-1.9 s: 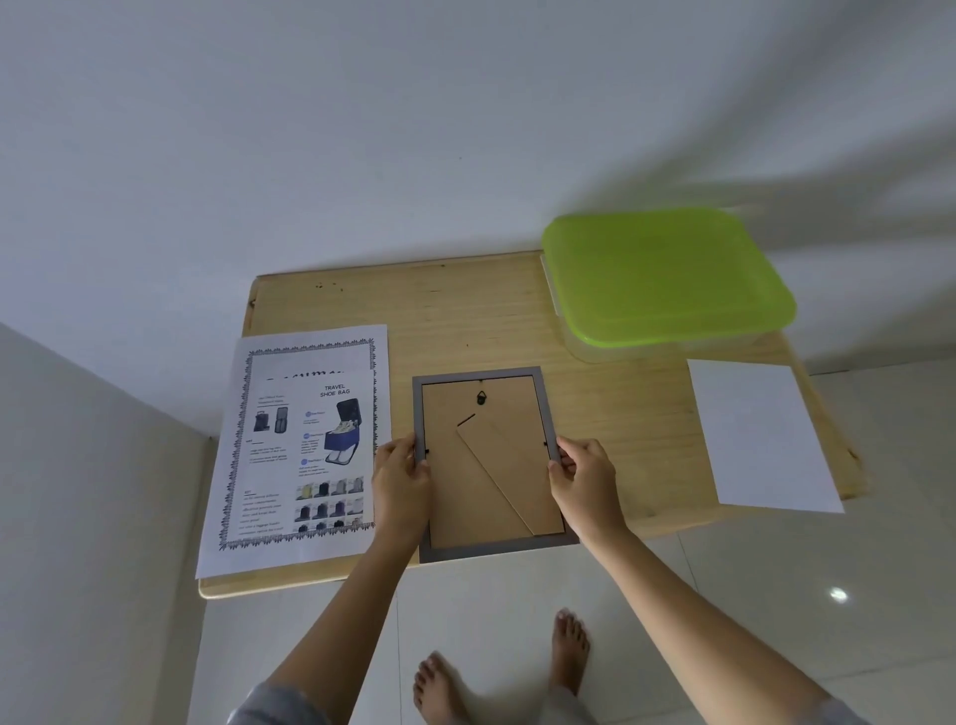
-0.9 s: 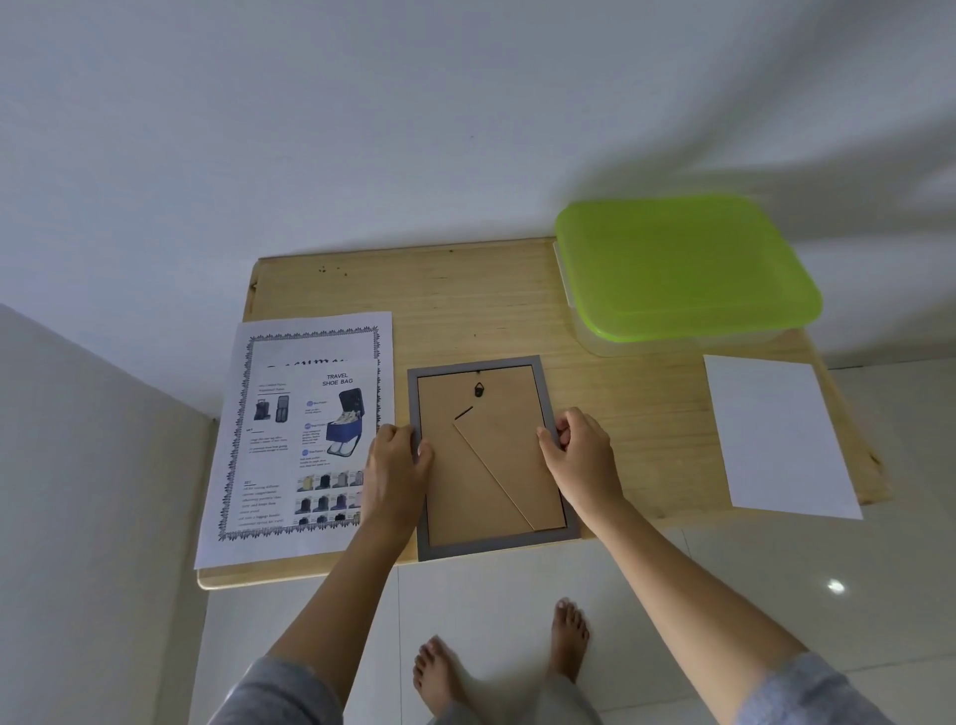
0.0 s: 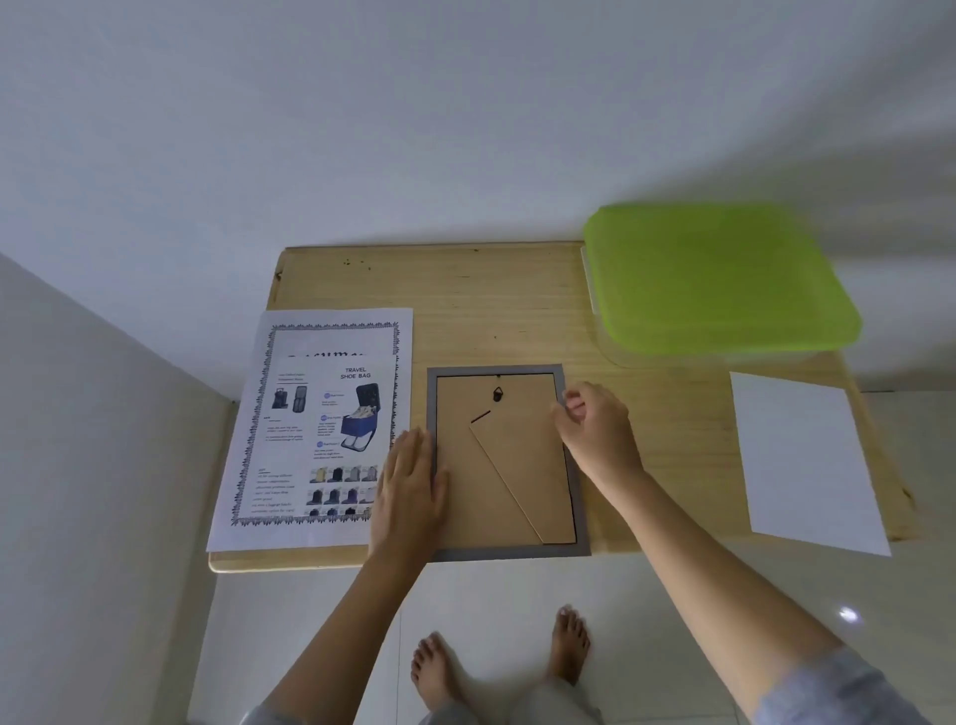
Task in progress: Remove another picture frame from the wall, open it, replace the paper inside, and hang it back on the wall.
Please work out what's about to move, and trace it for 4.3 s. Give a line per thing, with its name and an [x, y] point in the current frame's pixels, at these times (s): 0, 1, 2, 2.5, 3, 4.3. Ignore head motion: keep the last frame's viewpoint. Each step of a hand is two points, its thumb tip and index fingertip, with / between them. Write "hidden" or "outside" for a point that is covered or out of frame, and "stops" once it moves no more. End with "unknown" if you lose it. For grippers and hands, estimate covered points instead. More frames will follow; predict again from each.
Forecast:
brown backing board: [503, 456] [503, 456] [497, 461] [498, 436] [638, 477] [630, 453]
specification sheet: hidden hidden hidden [500, 534] [500, 534] [483, 469]
left hand: [448, 462]/[422, 427] [454, 480]/[423, 429] [429, 471]/[419, 425] [433, 473]/[424, 427] [437, 478]/[425, 433] [419, 485]/[408, 435]
right hand: [556, 403]/[559, 396] [500, 370]/[501, 358] [485, 451]/[505, 422] [493, 420]/[509, 395] [631, 466]/[651, 438] [470, 512]/[535, 474]

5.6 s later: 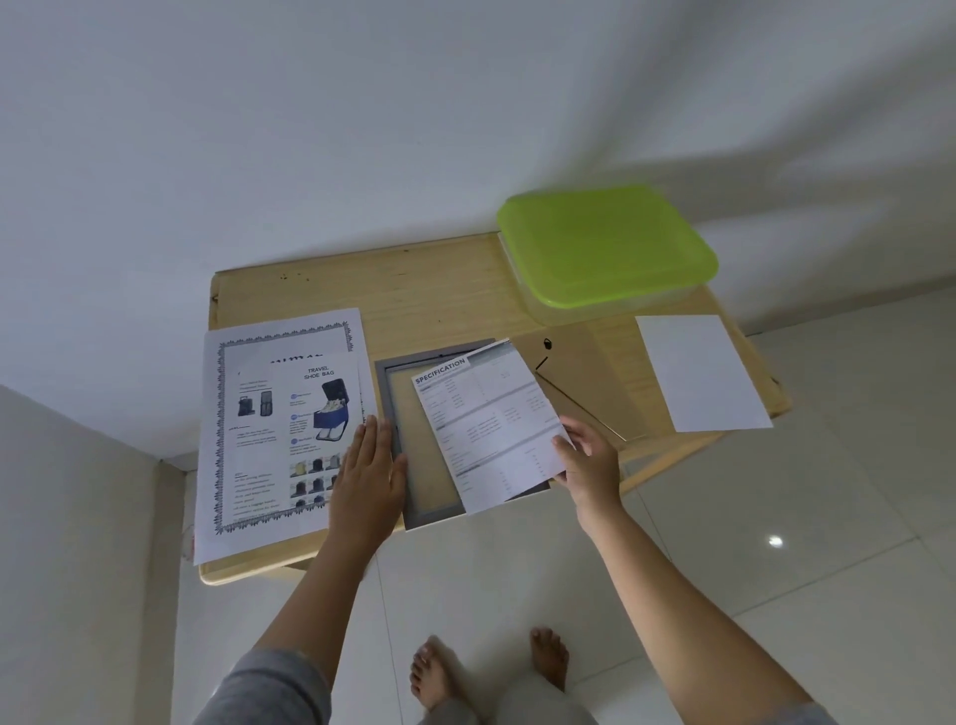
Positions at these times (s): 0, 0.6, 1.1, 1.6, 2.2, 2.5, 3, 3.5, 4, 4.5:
specification sheet: [491, 423] [669, 386] [688, 367] [685, 372] [689, 371] stops
travel shoe bag flyer: [288, 438] [288, 438] [288, 438] [288, 438] [288, 438] [288, 438] [288, 438] [289, 438] [312, 372] [397, 307]
left hand: [402, 452]/[378, 415] [405, 451]/[379, 416] [398, 448]/[377, 416] [400, 451]/[377, 420] [403, 448]/[382, 421] [369, 439]/[355, 421] [264, 517]/[237, 471] [256, 520]/[233, 471] [278, 385]/[267, 350] [393, 314]/[370, 279]
right hand: [553, 440]/[551, 422] [729, 428]/[730, 403] [731, 406]/[730, 394] [739, 406]/[746, 394] [734, 400]/[735, 392] [630, 398]/[627, 375] [336, 465]/[349, 419] [341, 452]/[352, 417] [360, 390]/[350, 353] [450, 368]/[429, 340]

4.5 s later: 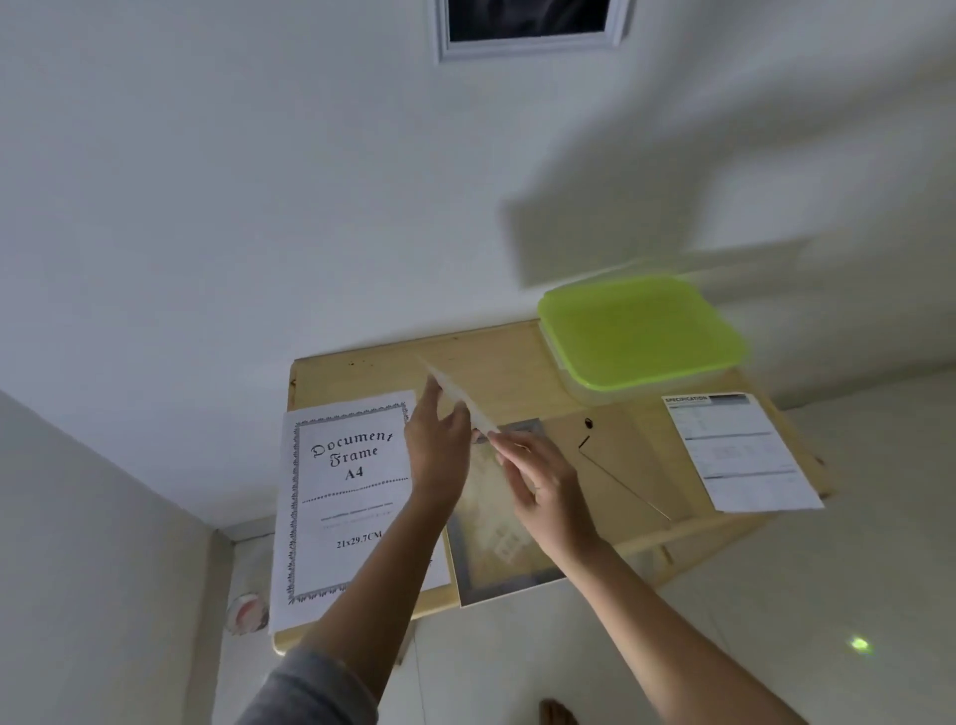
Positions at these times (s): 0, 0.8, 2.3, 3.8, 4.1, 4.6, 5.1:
brown backing board: [615, 474] [615, 474] [615, 474] [607, 468] [536, 496] [511, 496] [503, 498]
travel shoe bag flyer: [460, 399] [512, 502] [508, 480] [507, 479] [507, 479] [507, 479] hidden
left hand: [458, 405]/[437, 375] [456, 501]/[450, 470] [462, 507]/[436, 475] [500, 592]/[443, 513] [498, 592]/[441, 512] [491, 596]/[443, 510] [488, 592]/[440, 510]
right hand: [508, 455]/[490, 430] [536, 510]/[533, 481] [494, 527]/[488, 495] [609, 466]/[614, 454] [539, 495]/[543, 484] [500, 476]/[511, 467] [490, 488]/[500, 475]

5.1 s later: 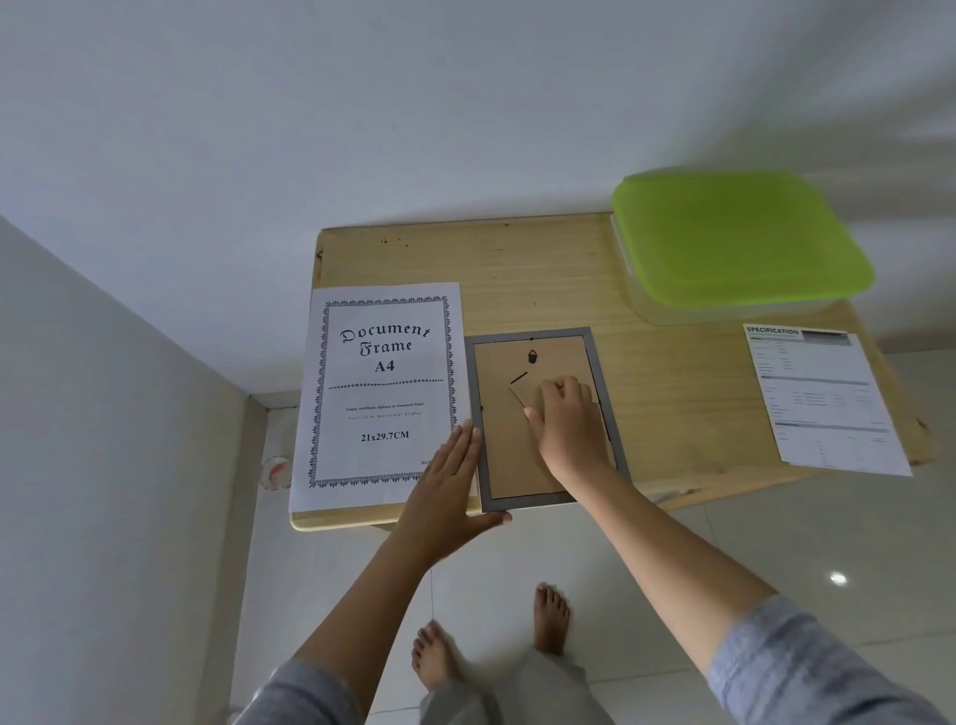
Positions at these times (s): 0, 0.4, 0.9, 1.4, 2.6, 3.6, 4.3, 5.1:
left hand: [515, 510]/[473, 420] [515, 510]/[475, 419] [483, 412]/[460, 387] [485, 401]/[470, 388] [489, 404]/[472, 398] [479, 397]/[470, 392] stops
right hand: [530, 403]/[543, 391] [533, 407]/[544, 385] [607, 383]/[605, 367] [603, 400]/[608, 385] [592, 404]/[604, 387] [528, 364]/[533, 331] [526, 368]/[534, 337] [602, 414]/[617, 390]

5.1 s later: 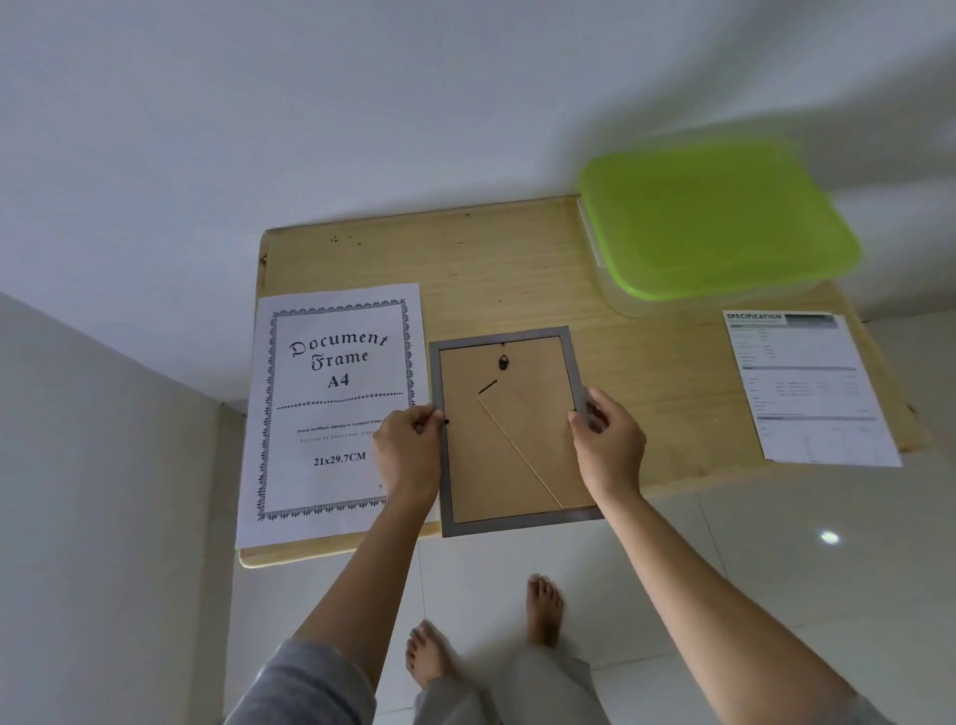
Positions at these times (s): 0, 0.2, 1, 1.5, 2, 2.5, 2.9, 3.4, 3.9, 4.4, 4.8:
black picture frame with gray back: [512, 428] [516, 428] [532, 355] [459, 300] [525, 248] outside hidden hidden hidden hidden hidden
brown backing board: [512, 426] [515, 428] [531, 365] hidden hidden hidden hidden hidden hidden hidden hidden
travel shoe bag flyer: hidden hidden hidden [465, 284] [525, 246] outside hidden hidden hidden hidden hidden
left hand: [435, 406]/[432, 405] [438, 408]/[436, 406] [492, 259]/[456, 221] [409, 252]/[347, 190] [388, 90]/[371, 24] unknown
right hand: [573, 414]/[589, 387] [575, 416]/[589, 391] [566, 339]/[566, 289] [457, 368]/[438, 313] [655, 187]/[660, 143] unknown

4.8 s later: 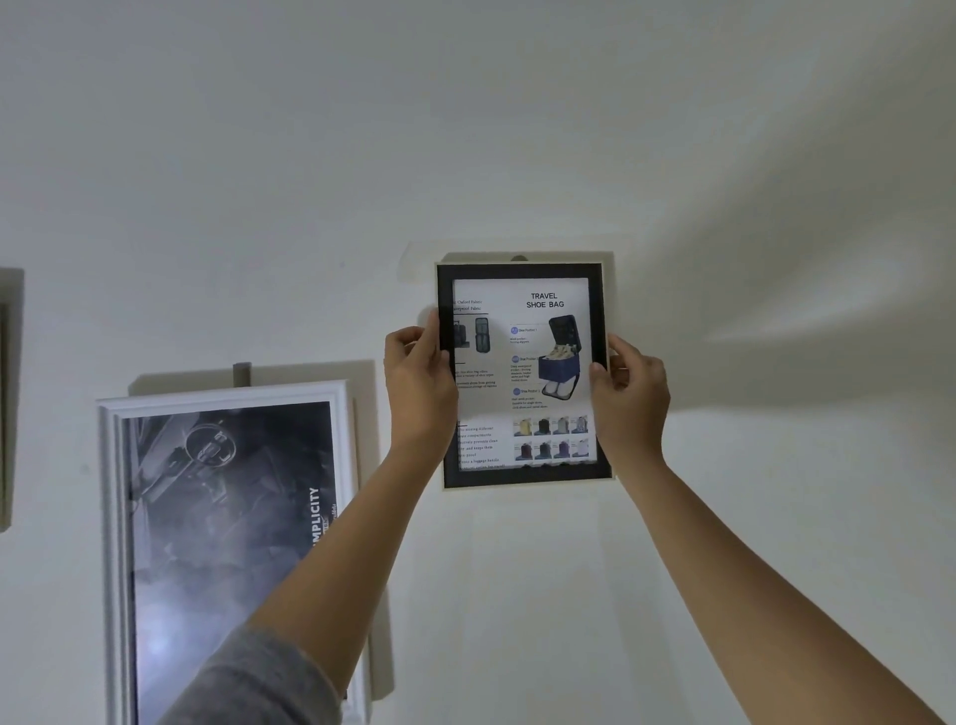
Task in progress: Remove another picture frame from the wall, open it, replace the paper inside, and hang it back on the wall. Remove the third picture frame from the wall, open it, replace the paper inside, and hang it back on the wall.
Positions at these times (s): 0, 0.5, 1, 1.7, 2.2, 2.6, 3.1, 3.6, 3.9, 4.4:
white picture frame with car photo: [235, 561] [235, 561] [235, 561] [235, 561] [243, 551] [252, 541] [167, 595] outside hidden hidden
left hand: [435, 350]/[437, 304] [433, 350]/[433, 319] [429, 356]/[433, 320] [307, 377]/[297, 337] [110, 650]/[89, 587] [101, 637]/[98, 575] outside unknown
right hand: [598, 362]/[609, 327] [602, 365]/[612, 331] [606, 373]/[610, 344] [509, 378]/[510, 334] [332, 616]/[358, 563] [341, 618]/[362, 568] [259, 698]/[305, 633] unknown

